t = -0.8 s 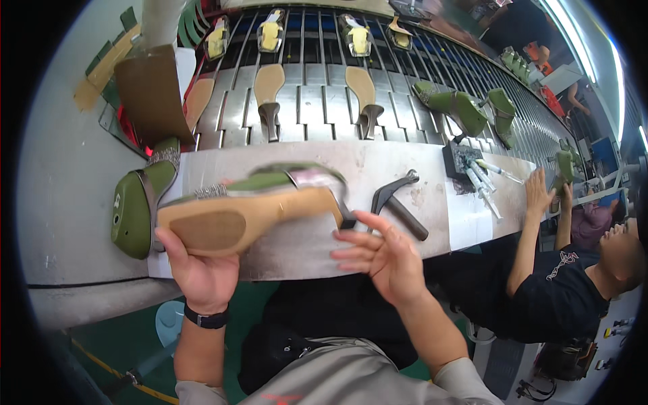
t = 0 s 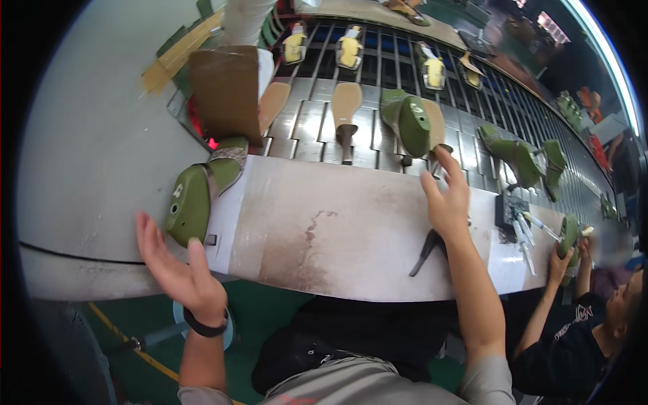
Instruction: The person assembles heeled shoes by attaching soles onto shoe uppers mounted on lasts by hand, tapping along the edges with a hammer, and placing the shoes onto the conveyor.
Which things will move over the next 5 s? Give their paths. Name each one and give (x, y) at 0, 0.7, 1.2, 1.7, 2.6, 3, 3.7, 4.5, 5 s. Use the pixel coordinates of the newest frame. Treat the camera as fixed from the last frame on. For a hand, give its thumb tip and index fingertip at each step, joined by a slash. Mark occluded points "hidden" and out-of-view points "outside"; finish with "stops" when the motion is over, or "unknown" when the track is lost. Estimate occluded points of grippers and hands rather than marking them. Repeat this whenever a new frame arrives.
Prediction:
heeled shoe on green last: (202, 192) (324, 260) (373, 242) (379, 234) (382, 263) (381, 297) (382, 331) (338, 289) (344, 307)
black shoemaker's hammer: (429, 246) (429, 246) (429, 246) (431, 242) (435, 342) (423, 368) (412, 400) (419, 336) (342, 380)
left hand: (199, 238)/(161, 215) (261, 276)/(282, 249) (395, 305)/(394, 187) (407, 265)/(401, 201) (383, 284)/(409, 232) (380, 311)/(412, 263) (371, 338)/(416, 297) (351, 306)/(374, 259) (349, 310)/(373, 261)
right hand: (424, 171)/(438, 150) (407, 256)/(401, 201) (381, 278)/(423, 179) (434, 248)/(438, 216) (401, 372)/(446, 337) (411, 390)/(439, 362) outside/(434, 381) (482, 326)/(436, 278) outside/(435, 325)

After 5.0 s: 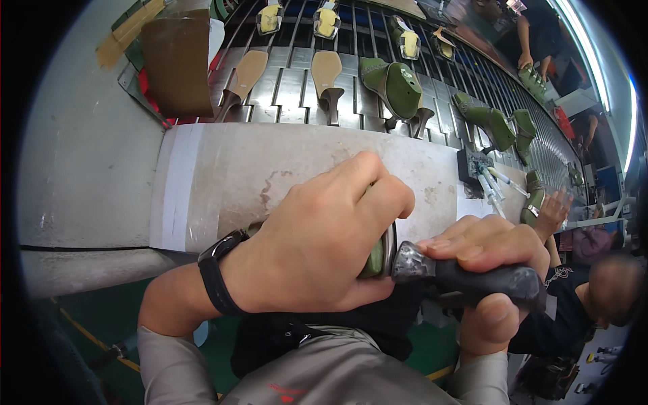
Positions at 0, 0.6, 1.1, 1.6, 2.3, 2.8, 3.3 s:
heeled shoe on green last: (375, 255) (300, 201) (249, 217) (298, 284) (317, 179) (290, 80) (290, 80)
black shoemaker's hammer: (466, 281) (394, 213) (381, 170) stops
left hand: (372, 260)/(402, 205) (338, 224)/(322, 164) (246, 142)/(224, 131) (268, 238)/(264, 210) (242, 213)/(244, 181) (266, 219)/(267, 199) (257, 235)/(252, 229)
right hand: (501, 320)/(469, 250) (397, 217)/(397, 196) (282, 272)/(268, 244) (321, 343)/(328, 310) (349, 217)/(341, 176) (336, 62)/(345, 53) (416, 109)/(418, 102)

